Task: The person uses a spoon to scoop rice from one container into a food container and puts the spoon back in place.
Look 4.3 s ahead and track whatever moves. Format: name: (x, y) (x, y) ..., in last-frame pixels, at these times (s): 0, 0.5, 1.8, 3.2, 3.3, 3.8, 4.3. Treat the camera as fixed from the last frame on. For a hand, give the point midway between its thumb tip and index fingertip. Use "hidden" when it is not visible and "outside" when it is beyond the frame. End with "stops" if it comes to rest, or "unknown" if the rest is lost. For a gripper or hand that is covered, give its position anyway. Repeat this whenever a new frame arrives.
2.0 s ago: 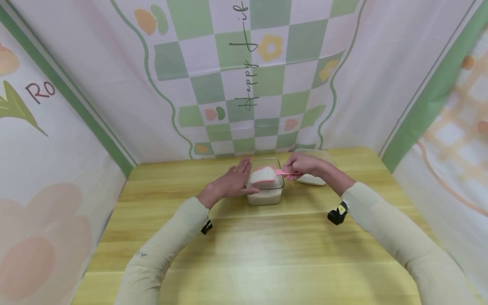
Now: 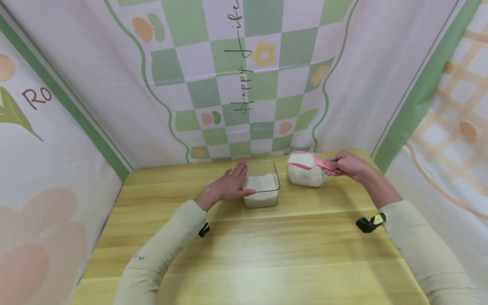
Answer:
pink plastic scoop: (309, 162) (319, 163) (327, 161) (330, 165) (330, 165) (330, 162) (311, 156)
right hand: (334, 164) (344, 165) (350, 164) (354, 168) (353, 168) (352, 162) (334, 159)

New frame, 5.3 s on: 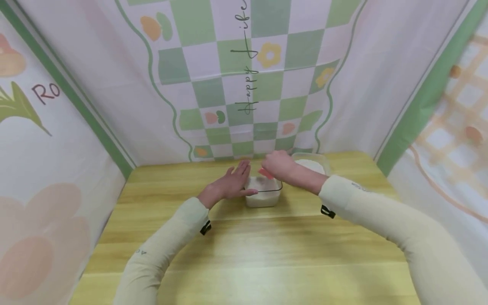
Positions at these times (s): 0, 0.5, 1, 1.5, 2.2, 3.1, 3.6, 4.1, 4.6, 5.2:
pink plastic scoop: (265, 173) (266, 181) (264, 183) (263, 182) (263, 181) (268, 178) (272, 175) (275, 173) (285, 169) (305, 167)
right hand: (280, 170) (279, 175) (283, 180) (280, 181) (284, 180) (293, 179) (297, 177) (301, 176) (311, 173) (331, 174)

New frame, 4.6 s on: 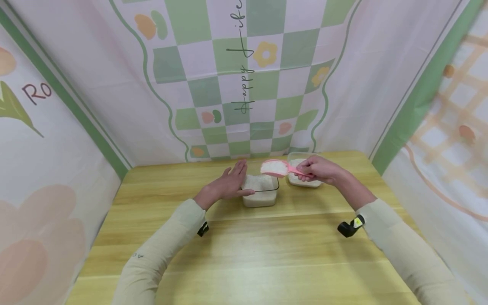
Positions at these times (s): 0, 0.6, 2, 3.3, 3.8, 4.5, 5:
pink plastic scoop: (281, 169) (301, 166) (316, 165) (317, 166) (320, 167) (322, 166) (324, 165)
right hand: (307, 172) (327, 173) (339, 168) (341, 168) (343, 168) (347, 167) (347, 165)

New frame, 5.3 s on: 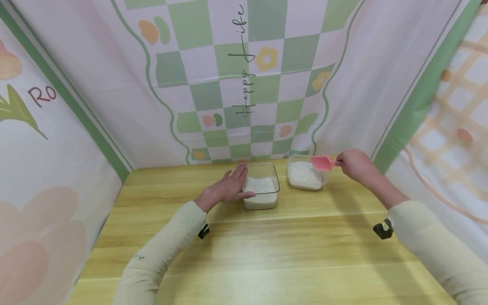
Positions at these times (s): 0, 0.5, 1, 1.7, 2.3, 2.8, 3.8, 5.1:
pink plastic scoop: (326, 163) (315, 162) (283, 166) (258, 173) (254, 178) (258, 184) (261, 183) (268, 177)
right hand: (347, 165) (340, 165) (309, 167) (279, 171) (269, 174) (277, 180) (285, 183) (293, 181)

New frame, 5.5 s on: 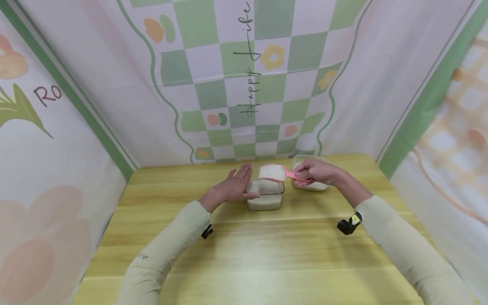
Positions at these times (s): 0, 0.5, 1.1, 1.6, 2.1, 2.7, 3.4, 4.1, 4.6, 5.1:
pink plastic scoop: (279, 174) (295, 169) (314, 169) (325, 169) (329, 171) (333, 171) (339, 170) (340, 168) (336, 164) (332, 160)
right hand: (305, 180) (321, 177) (338, 177) (351, 175) (355, 175) (358, 175) (364, 174) (364, 172) (359, 170) (356, 167)

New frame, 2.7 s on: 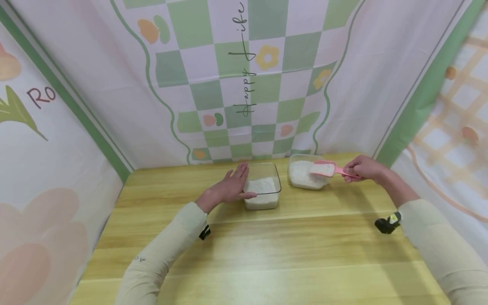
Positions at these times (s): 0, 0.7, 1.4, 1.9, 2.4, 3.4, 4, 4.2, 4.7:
pink plastic scoop: (329, 169) (334, 169) (336, 167) (332, 163) (328, 158) (273, 170) (262, 177) (260, 183) (261, 186)
right hand: (354, 173) (359, 173) (359, 170) (354, 168) (352, 165) (299, 169) (281, 174) (277, 178) (283, 181)

